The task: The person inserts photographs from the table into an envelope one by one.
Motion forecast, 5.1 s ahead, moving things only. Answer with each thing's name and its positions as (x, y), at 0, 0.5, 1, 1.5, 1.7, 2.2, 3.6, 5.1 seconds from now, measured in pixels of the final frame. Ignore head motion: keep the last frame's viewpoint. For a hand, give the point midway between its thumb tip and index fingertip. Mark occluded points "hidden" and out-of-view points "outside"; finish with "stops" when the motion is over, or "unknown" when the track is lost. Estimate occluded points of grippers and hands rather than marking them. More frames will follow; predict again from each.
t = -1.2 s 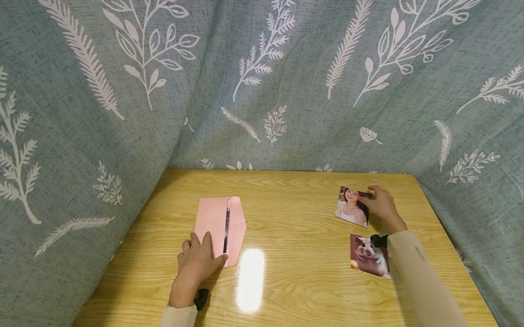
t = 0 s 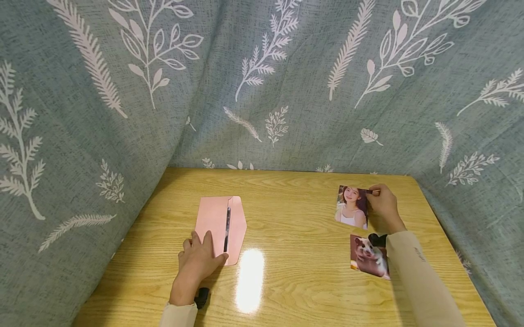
photo of a woman: (352, 207) (343, 209) (321, 209) (296, 211) (287, 211) (268, 213) (241, 224) (234, 229)
right hand: (361, 191) (352, 191) (330, 190) (305, 191) (295, 190) (275, 192) (246, 202) (233, 207)

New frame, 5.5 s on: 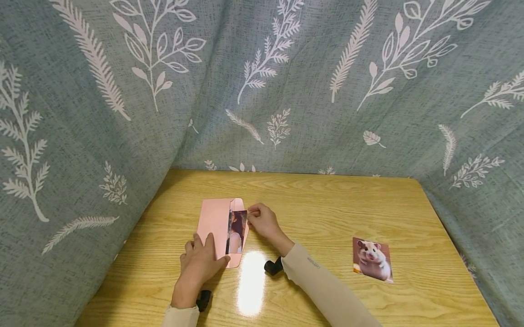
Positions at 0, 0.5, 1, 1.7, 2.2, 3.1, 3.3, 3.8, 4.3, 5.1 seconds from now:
right hand: (242, 213) (240, 222) (238, 223) (233, 222) (229, 222) (225, 222) (224, 223) (225, 223) (238, 221) (291, 221)

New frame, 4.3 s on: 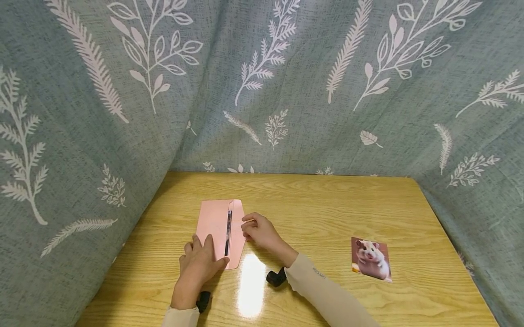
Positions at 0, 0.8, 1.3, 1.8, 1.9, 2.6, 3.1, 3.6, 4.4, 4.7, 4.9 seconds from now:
photo of a hamster: (371, 259) (371, 259) (371, 259) (371, 259) (371, 259) (372, 259) (370, 262) (357, 258) (309, 235) (293, 230) (282, 226)
right hand: (237, 222) (289, 221) (323, 227) (363, 236) (368, 239) (374, 248) (375, 245) (360, 238) (315, 218) (299, 213) (288, 210)

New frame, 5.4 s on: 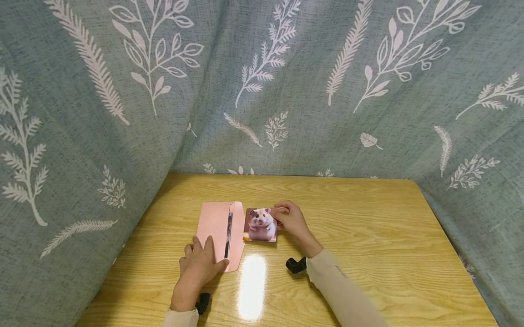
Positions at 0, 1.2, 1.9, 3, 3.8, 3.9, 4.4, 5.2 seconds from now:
photo of a hamster: (261, 224) (240, 230) (236, 233) (238, 235) (235, 235) (235, 235) (233, 235) (231, 234)
right hand: (266, 208) (243, 215) (235, 217) (242, 225) (237, 226) (236, 226) (231, 227) (226, 227)

